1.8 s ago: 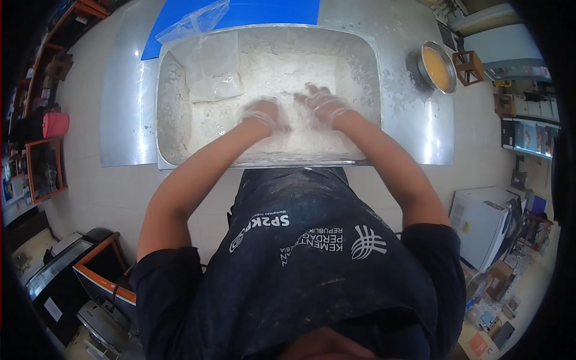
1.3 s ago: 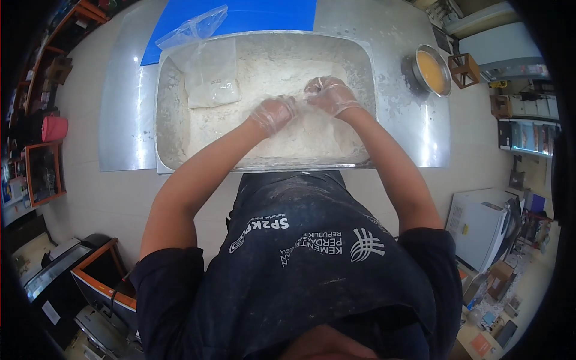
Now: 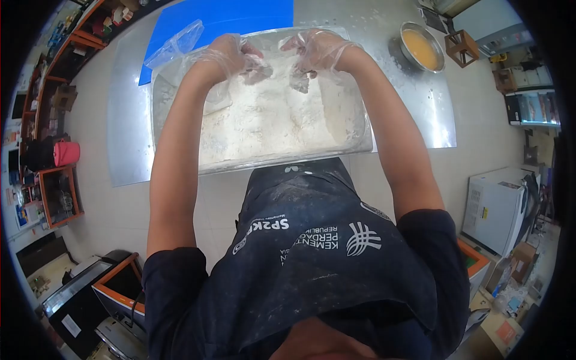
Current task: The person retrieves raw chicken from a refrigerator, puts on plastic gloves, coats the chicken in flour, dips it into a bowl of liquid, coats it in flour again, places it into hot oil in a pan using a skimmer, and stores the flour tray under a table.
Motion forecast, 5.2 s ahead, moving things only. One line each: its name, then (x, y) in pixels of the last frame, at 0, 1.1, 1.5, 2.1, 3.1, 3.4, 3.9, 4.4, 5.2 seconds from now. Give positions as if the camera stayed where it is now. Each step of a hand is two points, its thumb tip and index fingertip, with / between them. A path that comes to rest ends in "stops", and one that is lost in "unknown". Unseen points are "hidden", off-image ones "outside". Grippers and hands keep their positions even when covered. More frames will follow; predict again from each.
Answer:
flour-coated chicken: (299, 77) (296, 88) (308, 74) (293, 77) outside outside outside outside outside
wire skimmer with wooden handle: hidden hidden hidden hidden (395, 357) outside outside outside outside
left hand: (259, 64)/(258, 57) (289, 91)/(284, 97) (242, 118)/(238, 111) (266, 215)/(254, 218) (421, 336)/(427, 337) (411, 346)/(413, 342) (408, 350)/(409, 348) (412, 357)/(413, 355) outside
right hand: (298, 68)/(289, 52) (293, 89)/(291, 84) (304, 70)/(304, 70) (290, 67)/(287, 69) (281, 348)/(277, 346) outside outside outside outside

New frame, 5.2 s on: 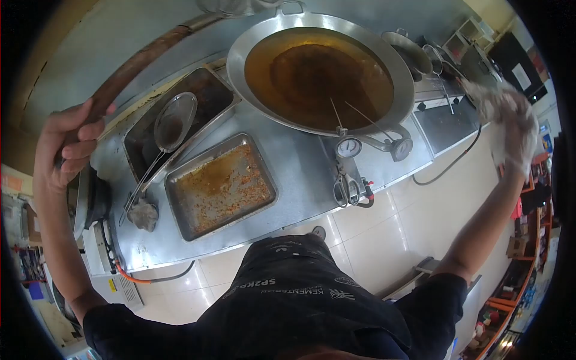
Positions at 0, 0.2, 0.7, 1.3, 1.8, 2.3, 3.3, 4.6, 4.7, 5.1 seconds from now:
metal flour tray: outside outside outside outside outside outside outside outside outside (396, 340)
flour-coated chicken: (481, 99) (435, 45) (318, 21) (283, 45) (289, 62) (289, 62) hidden hidden hidden hidden
wire skimmer with wooden handle: (180, 32) (236, 49) (269, 69) (257, 77) (264, 86) (273, 93) hidden hidden hidden hidden
left hand: (85, 100)/(105, 107) (141, 82)/(156, 99) (199, 94)/(206, 113) (197, 98)/(203, 115) (194, 127)/(203, 137) (224, 222)/(249, 231) outside (457, 356)/(458, 359) (467, 345)/(468, 348) (488, 309)/(490, 309)
right hand: (504, 97)/(506, 91) (451, 37)/(456, 26) (330, 22)/(332, 21) (304, 50)/(302, 47) (418, 35)/(409, 19) (471, 277)/(475, 270) outside outside outside (402, 345)/(394, 347)

